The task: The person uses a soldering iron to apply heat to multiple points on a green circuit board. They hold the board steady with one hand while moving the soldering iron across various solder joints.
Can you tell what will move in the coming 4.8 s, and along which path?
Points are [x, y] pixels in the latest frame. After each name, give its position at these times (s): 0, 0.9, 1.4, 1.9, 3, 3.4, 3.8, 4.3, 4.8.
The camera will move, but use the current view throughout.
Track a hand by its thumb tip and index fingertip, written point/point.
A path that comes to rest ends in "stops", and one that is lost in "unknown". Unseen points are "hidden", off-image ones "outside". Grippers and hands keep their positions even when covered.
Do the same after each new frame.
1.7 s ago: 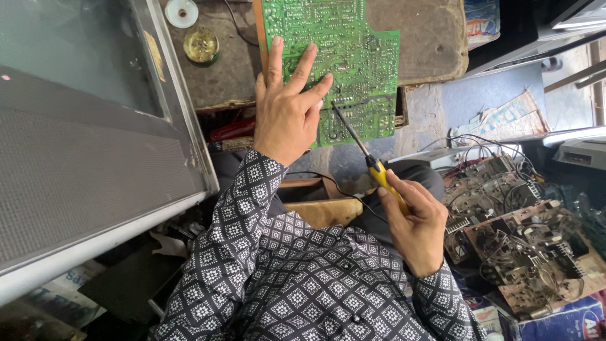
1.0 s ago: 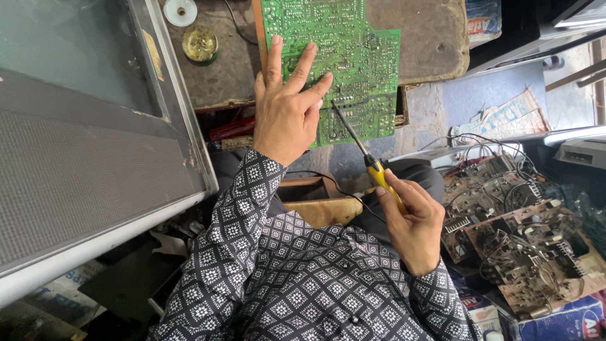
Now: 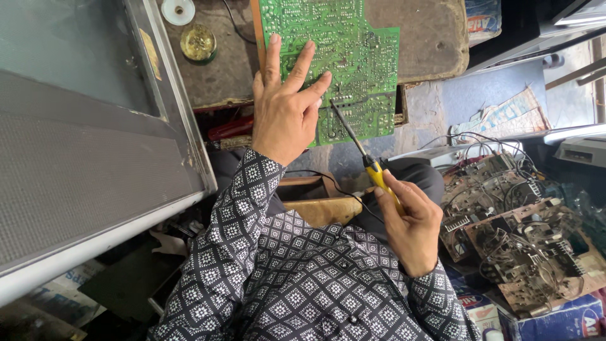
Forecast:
yellow-handled soldering iron: [373, 170] [386, 160] [390, 162] [380, 166] [372, 168] [374, 170] [373, 169] [372, 168] [396, 168]
right hand: [381, 190]/[385, 170] [397, 188]/[396, 164] [396, 187]/[400, 163] [389, 188]/[395, 167] [379, 190]/[386, 169] [381, 192]/[388, 171] [380, 189]/[386, 170] [379, 189]/[384, 168] [405, 189]/[412, 169]

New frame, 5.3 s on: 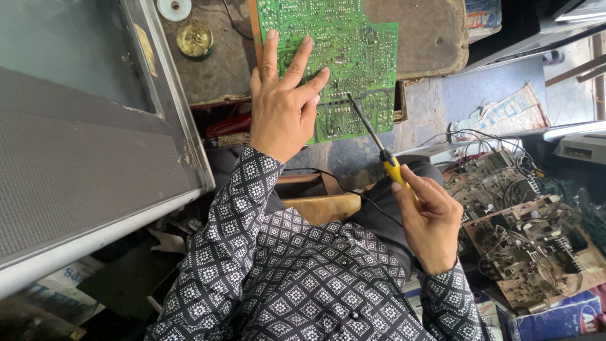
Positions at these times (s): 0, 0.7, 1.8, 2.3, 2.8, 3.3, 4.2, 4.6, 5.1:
right hand: [399, 187]/[404, 165] [397, 185]/[403, 164] [396, 187]/[402, 166] [396, 186]/[402, 165] [406, 177]/[411, 155] [403, 183]/[409, 160] [401, 183]/[406, 162] [397, 185]/[402, 163] [397, 186]/[402, 164]

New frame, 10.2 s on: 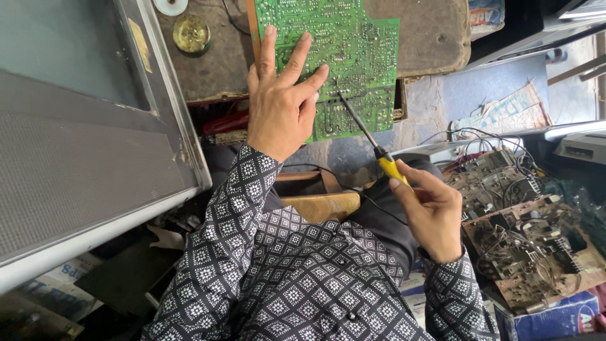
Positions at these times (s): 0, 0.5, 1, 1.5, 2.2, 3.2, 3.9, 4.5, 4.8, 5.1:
yellow-handled soldering iron: [385, 162] [387, 159] [383, 161] [378, 165] [371, 168] [374, 167] stops
right hand: [396, 184]/[399, 163] [397, 185]/[400, 165] [393, 181]/[398, 161] [387, 184]/[390, 165] [378, 189]/[382, 170] [380, 190]/[387, 172] [383, 187]/[391, 168] stops

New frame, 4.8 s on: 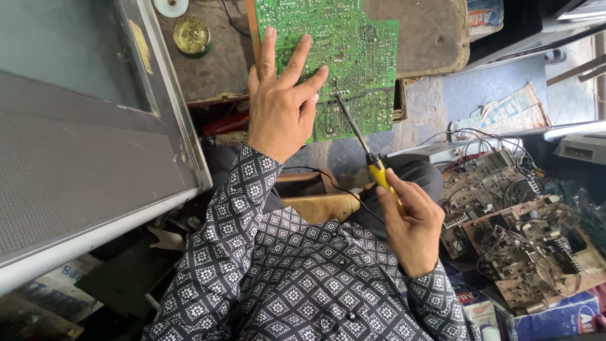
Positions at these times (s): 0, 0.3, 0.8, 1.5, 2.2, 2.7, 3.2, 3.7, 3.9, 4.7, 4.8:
yellow-handled soldering iron: [376, 168] [376, 168] [378, 165] [254, 63] [394, 150] [384, 166] [381, 164] [380, 166] [381, 166] [377, 167] [399, 167]
left hand: [313, 93]/[328, 78] [312, 94]/[329, 77] [312, 96]/[328, 77] [285, 184]/[274, 154] [308, 137]/[303, 111] [328, 107]/[326, 70] stops
right hand: [382, 189]/[389, 169] [383, 189]/[389, 167] [384, 187]/[391, 167] [267, 75]/[267, 65] [400, 170]/[408, 149] [392, 186]/[399, 168] [389, 183]/[396, 164] [386, 184]/[393, 165] [388, 184]/[394, 165] [386, 188]/[392, 168] [404, 184]/[410, 165]

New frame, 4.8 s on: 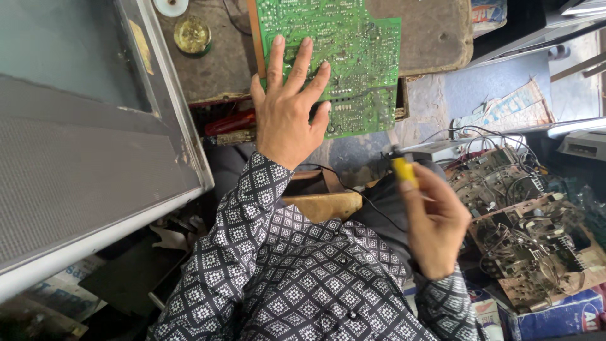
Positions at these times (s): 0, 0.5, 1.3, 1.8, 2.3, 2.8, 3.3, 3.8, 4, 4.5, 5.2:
yellow-handled soldering iron: [401, 166] [392, 165] [384, 165] [411, 160] [393, 164] [386, 165] [385, 165] [383, 166] [380, 166] [403, 168] [382, 165]
right hand: [406, 183]/[413, 163] [402, 184]/[409, 165] [393, 183]/[398, 164] [416, 178]/[424, 160] [403, 183]/[408, 165] [395, 183]/[400, 164] [393, 183]/[398, 164] [390, 184]/[397, 166] [387, 186]/[393, 168] [412, 186]/[421, 166] [391, 183]/[396, 163]

